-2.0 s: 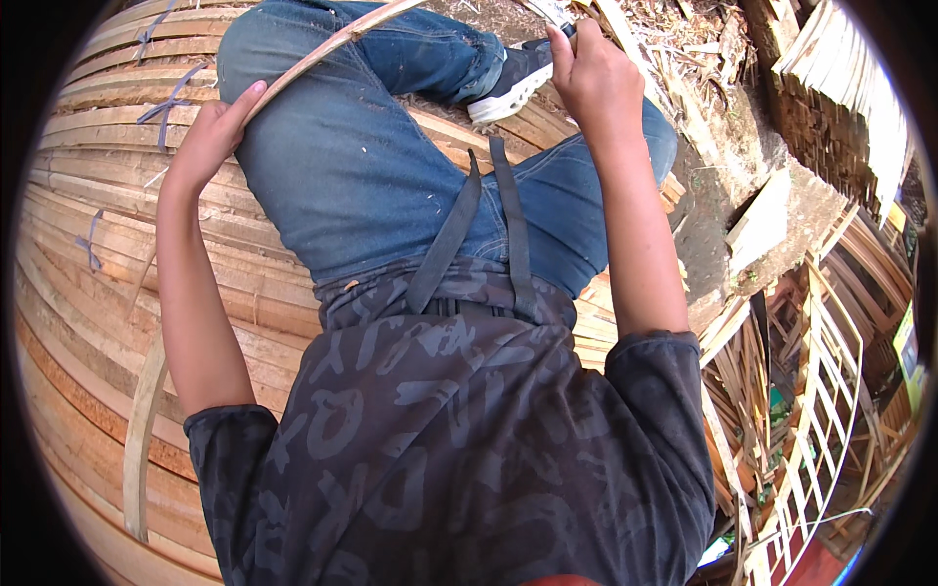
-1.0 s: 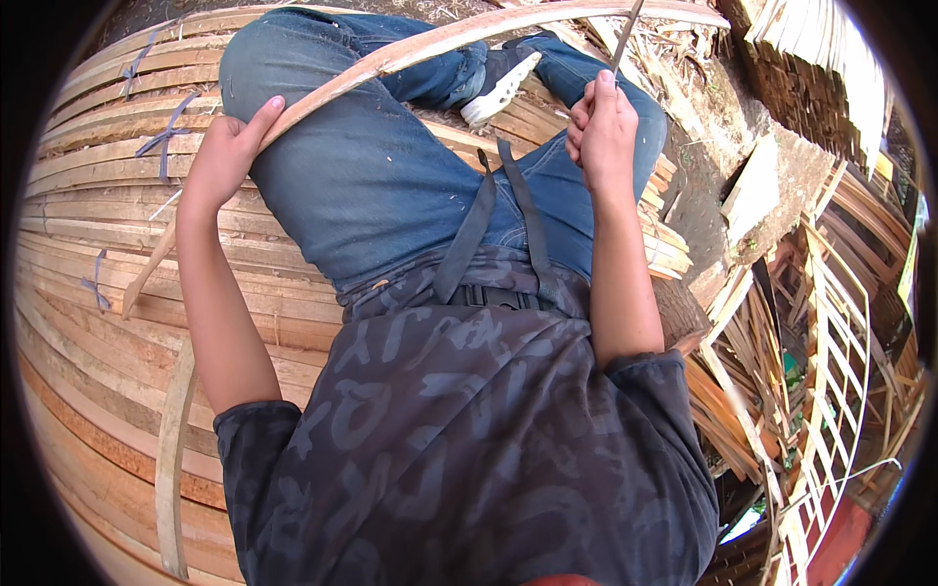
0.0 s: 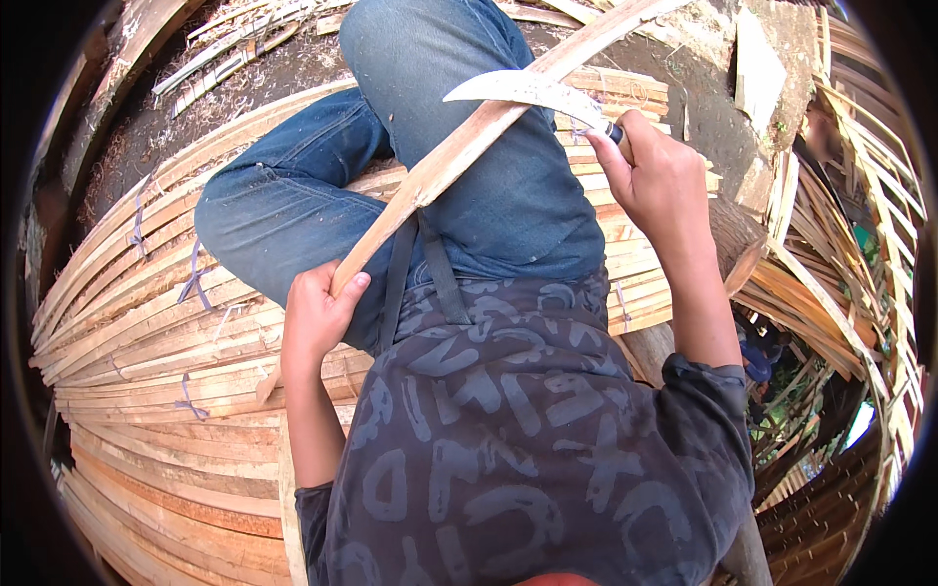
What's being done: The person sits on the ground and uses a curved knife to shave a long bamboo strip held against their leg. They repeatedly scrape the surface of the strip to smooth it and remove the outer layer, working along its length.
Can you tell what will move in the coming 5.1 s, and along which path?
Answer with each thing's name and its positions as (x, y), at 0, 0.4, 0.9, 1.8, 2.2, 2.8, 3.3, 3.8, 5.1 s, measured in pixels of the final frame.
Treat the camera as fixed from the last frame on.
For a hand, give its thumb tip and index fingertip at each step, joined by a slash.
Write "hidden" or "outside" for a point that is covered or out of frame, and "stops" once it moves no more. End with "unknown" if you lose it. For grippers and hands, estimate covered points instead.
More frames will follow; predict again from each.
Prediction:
long notched wooden strip: (432, 176) (404, 162) (389, 158) (387, 117) (402, 104) (420, 99) (417, 109) (426, 99) (428, 93)
curved knife: (554, 97) (547, 24) (623, 10) (482, 71) (482, 71) (551, 9) (552, 45) (507, 70) (617, 3)
left hand: (367, 275)/(340, 295) (365, 264)/(343, 294) (352, 255)/(330, 294) (340, 217)/(358, 263) (365, 198)/(372, 242) (384, 216)/(371, 254) (377, 224)/(362, 258) (386, 216)/(375, 245) (391, 207)/(378, 237)
right hand: (582, 138)/(625, 147) (581, 57)/(623, 60) (621, 31)/(634, 33) (504, 113)/(516, 94) (495, 106)/(515, 102) (563, 33)/(587, 43) (560, 83)/(572, 95) (526, 100)/(558, 90) (599, 9)/(627, 11)

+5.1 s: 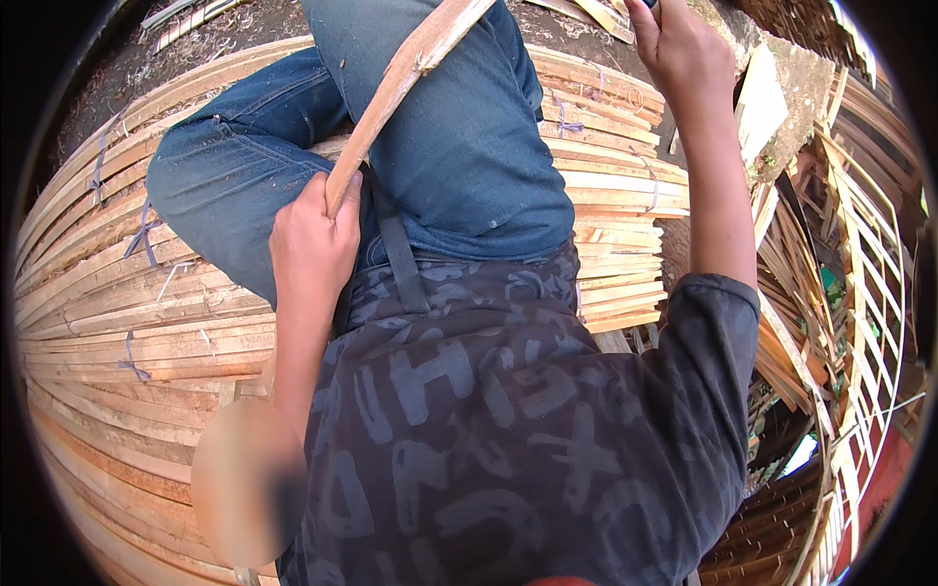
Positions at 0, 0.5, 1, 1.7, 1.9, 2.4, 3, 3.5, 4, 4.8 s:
long notched wooden strip: (416, 57) (419, 51) (425, 62) (419, 43) (421, 43) (422, 46) (427, 42) (431, 45) (439, 51) (429, 78)
curved knife: (649, 4) outside (509, 33) outside outside (558, 16) hidden (574, 32) (509, 41) (490, 48)
left hand: (353, 177)/(335, 208) (344, 168)/(327, 192) (378, 168)/(330, 197) (384, 150)/(341, 164) (379, 154)/(337, 160) (374, 155)/(343, 153) (375, 155)/(342, 152) (382, 164)/(346, 170) (370, 185)/(362, 204) (350, 227)/(342, 242)
right hand: (628, 5)/(658, 15) (671, 3)/(695, 23) (550, 79)/(597, 87) (641, 7)/(678, 27) (766, 18)/(774, 45) (581, 57)/(595, 33) (812, 44)/(821, 61) (560, 79)/(563, 73) (508, 78)/(520, 75) (501, 93)/(528, 92)

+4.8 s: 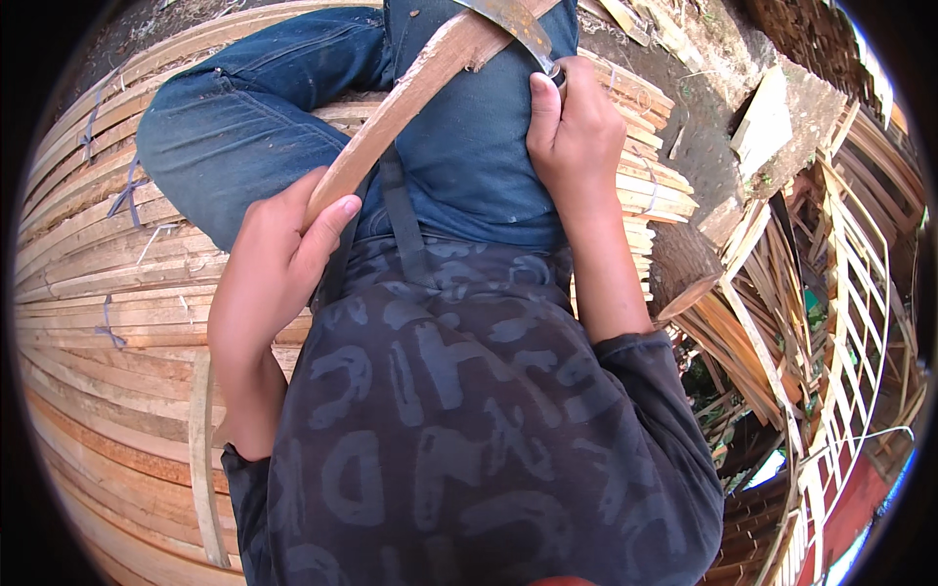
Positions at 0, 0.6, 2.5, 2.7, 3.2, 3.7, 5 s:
long notched wooden strip: (454, 48) (401, 84) (387, 123) (372, 148) (340, 179) (404, 96) (430, 66)
curved knife: (522, 28) (508, 33) (482, 55) (475, 68) (464, 78) (445, 50) (489, 10)
left hand: (350, 195)/(339, 210) (301, 243)/(289, 256) (293, 280)/(278, 293) (283, 309)/(272, 319) (266, 331)/(259, 340) (306, 244)/(297, 263) (328, 217)/(320, 242)
right hand: (526, 74)/(553, 78) (519, 84)/(552, 82) (512, 104)/(550, 108) (503, 107)/(546, 106) (498, 111)/(541, 107) (497, 119)/(532, 106) (533, 74)/(583, 81)

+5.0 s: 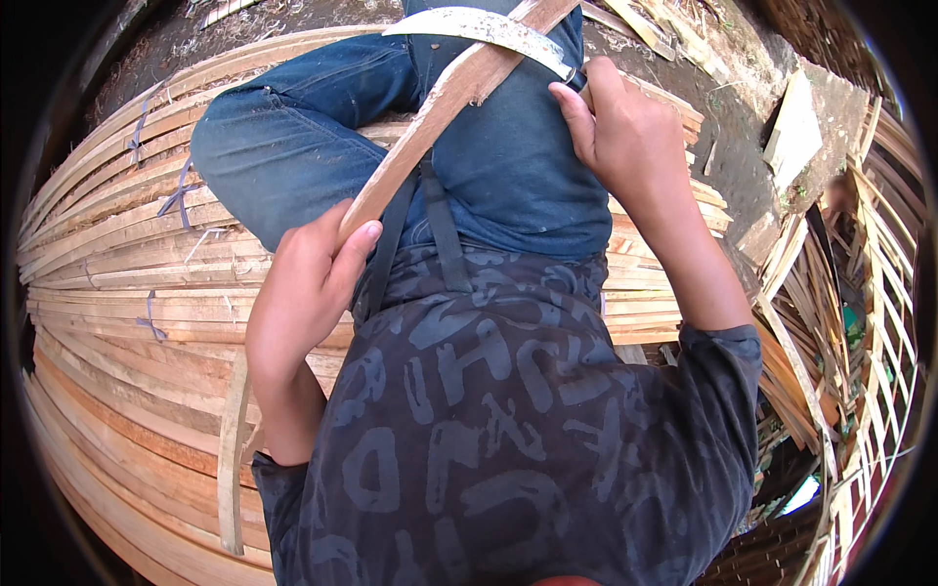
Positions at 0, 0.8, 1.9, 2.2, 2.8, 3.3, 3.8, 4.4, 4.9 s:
long notched wooden strip: (459, 86) (446, 95) (461, 102) (462, 101) (486, 87) (439, 106) (437, 108) (420, 92) (437, 73)
curved knife: (506, 34) (800, 35) (536, 48) (562, 35) (630, 25) (584, 54) (510, 64) (752, 49) (562, 35)
left hand: (371, 220)/(363, 244) (361, 235)/(358, 261) (384, 213)/(362, 247) (387, 213)/(366, 248) (408, 203)/(382, 245) (374, 201)/(347, 240) (371, 198)/(345, 231) (360, 199)/(335, 242) (381, 195)/(356, 236)
right hand: (550, 90)/(597, 94) (787, 64)/(788, 83) (577, 100)/(618, 101) (595, 80)/(638, 83) (636, 63)/(672, 73) (589, 134)/(601, 156) (540, 156)/(576, 171) (702, 98)/(704, 126) (571, 110)/(595, 100)

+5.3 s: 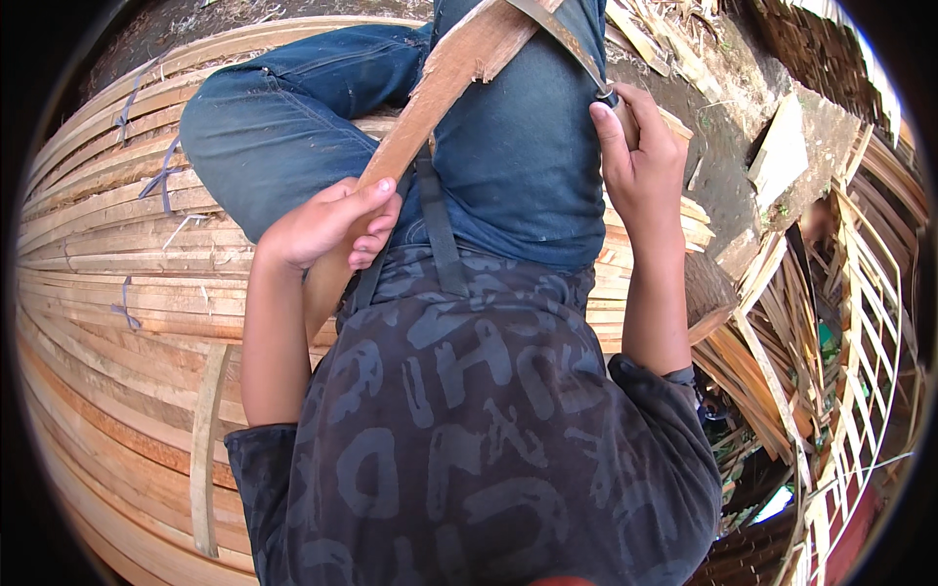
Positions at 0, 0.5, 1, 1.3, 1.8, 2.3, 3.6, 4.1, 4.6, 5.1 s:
long notched wooden strip: (456, 63) (447, 80) (451, 89) (431, 114) (437, 127) (444, 131) (429, 131) (435, 125) (453, 116) (465, 122)
curved knife: (572, 44) (567, 18) (514, 45) (684, 25) (618, 32) (742, 26) (618, 27) (668, 27) (688, 21) (698, 25)
left hand: (397, 176)/(366, 227) (377, 189)/(345, 233) (378, 195)/(346, 237) (359, 209)/(326, 248) (355, 217)/(325, 247) (355, 228)/(319, 261) (365, 232)/(326, 270) (367, 237)/(329, 279) (381, 221)/(342, 262) (390, 219)/(352, 263)
right hand: (591, 107)/(610, 94) (593, 80)/(627, 88) (569, 92)/(618, 101) (680, 82)/(709, 109) (646, 97)/(692, 118) (749, 73)/(766, 108) (630, 77)/(665, 98) (671, 54)/(698, 72) (675, 56)/(709, 87) (690, 57)/(722, 91)

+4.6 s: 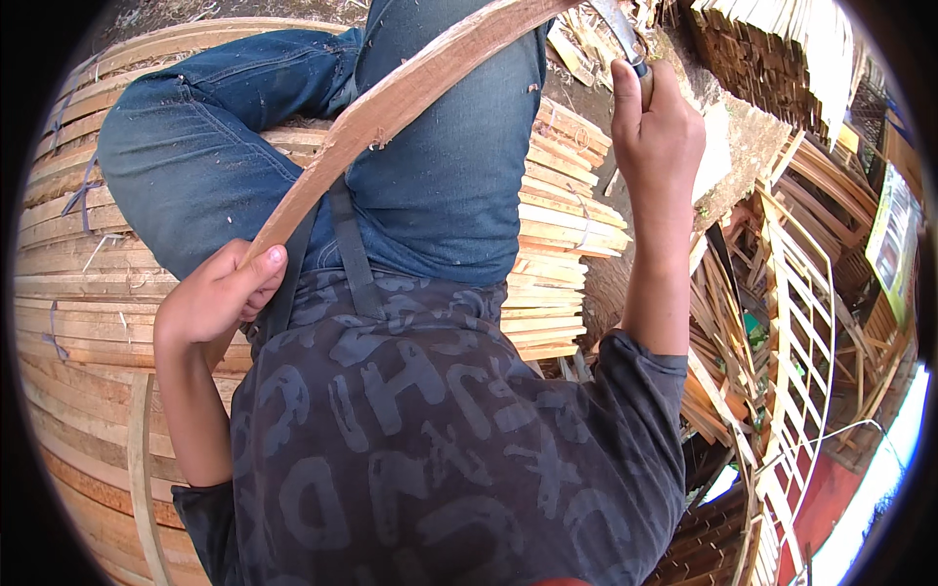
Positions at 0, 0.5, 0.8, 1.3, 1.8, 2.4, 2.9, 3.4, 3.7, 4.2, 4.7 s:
long notched wooden strip: (359, 127) (372, 133) (355, 147) (351, 146) (351, 120) (365, 128) (355, 135) (354, 130) (366, 125) (356, 142) (352, 147)
curved knife: (620, 29) (630, 34) (754, 56) (604, 51) (548, 42) (672, 25) (526, 50) (569, 36) (611, 21) (663, 22) (617, 36)
left hand: (282, 242)/(245, 286) (291, 240)/(256, 288) (279, 256)/(245, 300) (283, 248)/(262, 302) (276, 232)/(255, 287) (282, 247)/(258, 302) stops
right hand: (600, 64)/(634, 95) (617, 65)/(648, 100) (750, 87)/(748, 113) (591, 99)/(610, 91) (563, 92)/(596, 109) (671, 54)/(682, 80) (554, 110)/(587, 128) (577, 77)/(610, 93) (619, 54)/(647, 75) (655, 67)/(663, 100) (614, 82)/(609, 118)

